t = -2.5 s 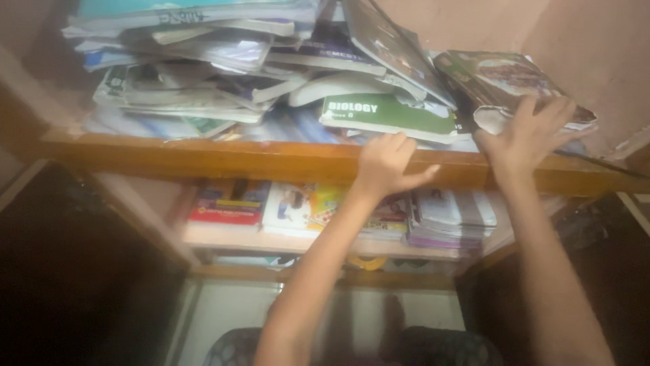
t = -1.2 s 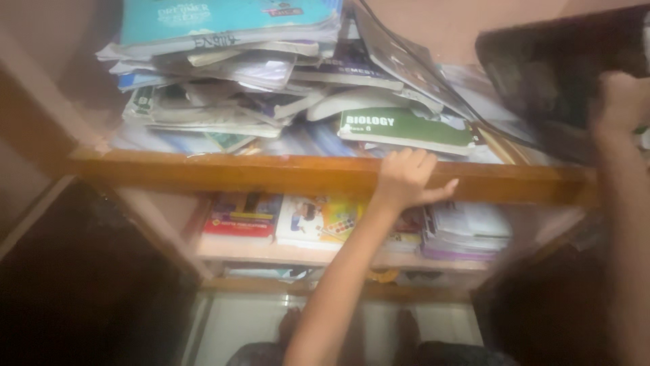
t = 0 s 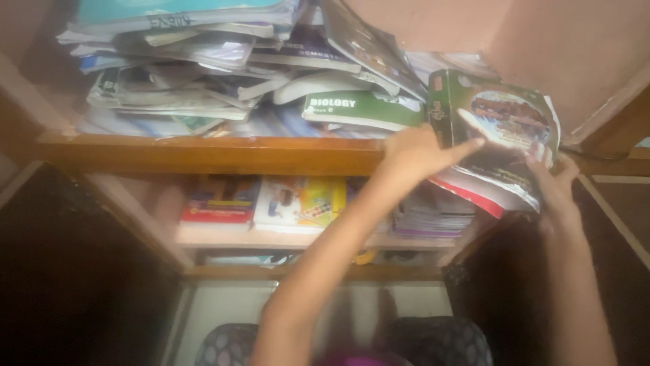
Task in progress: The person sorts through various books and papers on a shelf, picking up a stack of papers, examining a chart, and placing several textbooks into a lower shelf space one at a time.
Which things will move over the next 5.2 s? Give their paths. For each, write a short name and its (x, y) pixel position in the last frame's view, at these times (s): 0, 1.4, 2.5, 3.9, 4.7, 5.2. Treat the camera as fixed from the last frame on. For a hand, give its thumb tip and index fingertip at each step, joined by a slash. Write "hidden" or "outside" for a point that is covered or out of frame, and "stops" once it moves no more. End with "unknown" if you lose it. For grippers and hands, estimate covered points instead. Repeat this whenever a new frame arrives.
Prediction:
worn dark green textbook with oval picture: (493, 132) (317, 254) (218, 219) (210, 196) (211, 193) (206, 198)
left hand: (480, 150)/(433, 132) (299, 293)/(291, 283) (182, 263)/(200, 246) (203, 246)/(210, 239) (203, 245)/(206, 239) (194, 245)/(192, 241)
right hand: (529, 157)/(555, 153) (346, 256)/(352, 256) (246, 234)/(247, 233) (220, 228)/(231, 210) (228, 218)/(256, 188) (247, 226)/(252, 207)

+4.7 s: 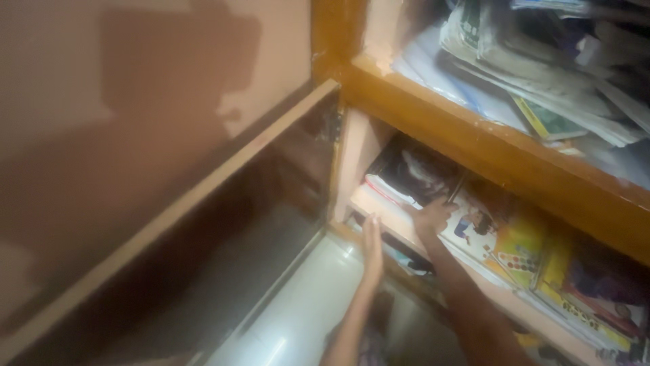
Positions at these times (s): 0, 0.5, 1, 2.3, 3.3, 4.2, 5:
worn dark green textbook with oval picture: (411, 175) (428, 189) stops
dark teal 'Enhance Your Writing Skills' book: outside outside outside outside (613, 331) (470, 284) (484, 246)
left hand: (374, 223)/(374, 215) (374, 223)/(370, 214) (476, 265)/(470, 237) outside (481, 353)/(477, 335) (446, 288)/(446, 291) (426, 270)/(422, 259)
right hand: (401, 207)/(450, 196) (428, 236)/(446, 220) outside outside outside (489, 328)/(508, 320) (474, 299)/(492, 282)

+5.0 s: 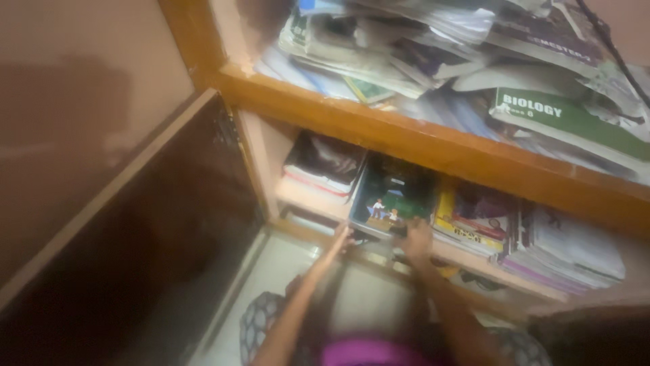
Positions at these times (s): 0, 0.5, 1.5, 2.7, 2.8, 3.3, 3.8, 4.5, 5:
turquoise notebook: outside outside outside outside outside (418, 26) (339, 132) (367, 250) (453, 251)
left hand: (347, 227)/(348, 222) (358, 226)/(359, 219) (364, 192)/(349, 168) outside outside (321, 148)/(318, 162) (298, 247)/(284, 230) (334, 327)/(328, 309) (397, 288)/(396, 271)
right hand: (391, 239)/(401, 221) (386, 215)/(415, 191) (395, 188)/(411, 194) outside outside (515, 112)/(487, 105) (417, 228)/(413, 221) (420, 308)/(422, 301) (493, 295)/(493, 295)

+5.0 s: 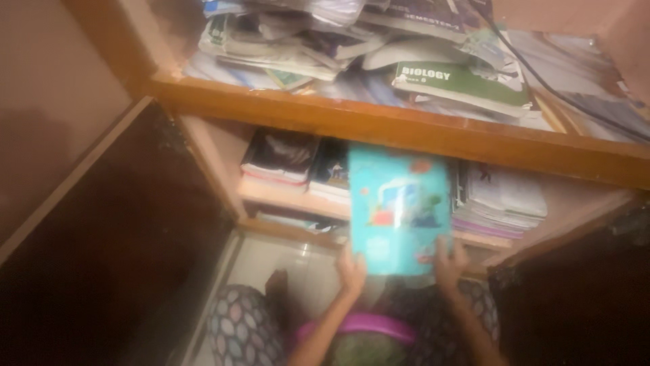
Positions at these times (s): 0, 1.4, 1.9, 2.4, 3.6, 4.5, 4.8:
turquoise notebook: (400, 208) (507, 185) (507, 184) (512, 192) stops
purple notebook with round picture: hidden hidden hidden hidden outside (266, 15) (243, 35)
left hand: (360, 253)/(357, 237) (472, 213)/(461, 205) (430, 211)/(425, 202) (379, 172)/(374, 168) outside (208, 121)/(207, 117) (192, 123)/(196, 113)
right hand: (440, 240)/(441, 240) (496, 192)/(488, 193) (467, 193)/(489, 193) (415, 196)/(426, 191) (437, 54)/(429, 53) outside/(336, 12) (295, 98)/(300, 69)

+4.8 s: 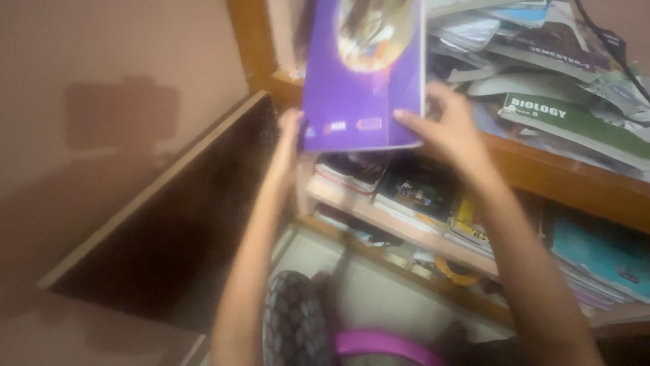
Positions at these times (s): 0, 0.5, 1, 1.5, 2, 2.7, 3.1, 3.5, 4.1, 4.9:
purple notebook with round picture: (364, 56) (347, 95) (339, 200) (392, 227) (558, 257) (586, 269) (598, 268) (595, 265) (595, 260) (623, 246)
left hand: (299, 122)/(303, 114) (308, 177)/(299, 158) (322, 256)/(312, 247) (367, 263)/(356, 252) (512, 255)/(501, 236) (559, 286)/(547, 275) (524, 281)/(518, 275) (497, 270)/(498, 268) (479, 261)/(476, 252) (431, 73)/(412, 57)
right hand: (397, 116)/(405, 92) (394, 163)/(403, 157) (386, 239)/(394, 232) (429, 257)/(437, 251) (604, 278)/(610, 286) (526, 276)/(562, 251) (535, 279)/(578, 251) (534, 268)/(582, 238) (519, 272)/(537, 235) (495, 107)/(499, 104)

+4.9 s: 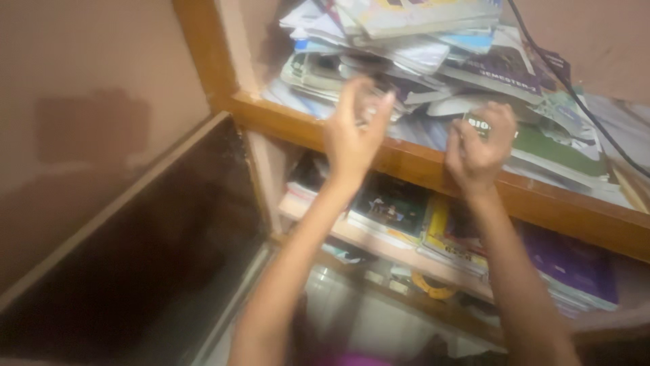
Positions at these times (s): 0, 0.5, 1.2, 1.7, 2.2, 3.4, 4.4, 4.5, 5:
white notebook with violinist illustration: (421, 12) outside (358, 54) (322, 105) (300, 228) (539, 271) (565, 273) (565, 273) (562, 268)
left hand: (390, 100)/(372, 84) outside/(393, 2) (326, 158)/(322, 169) (296, 192)/(276, 174) (288, 304)/(273, 288) (522, 278)/(495, 254) (487, 286)/(485, 275) (481, 286)/(480, 276) (476, 275)/(468, 256)
right hand: (455, 129)/(458, 126) (441, 131)/(452, 132) (468, 100)/(449, 102) (379, 167)/(385, 157) (357, 273)/(367, 256) (561, 309)/(576, 311) (509, 278)/(545, 243) (509, 275)/(544, 239) (515, 265)/(524, 254)

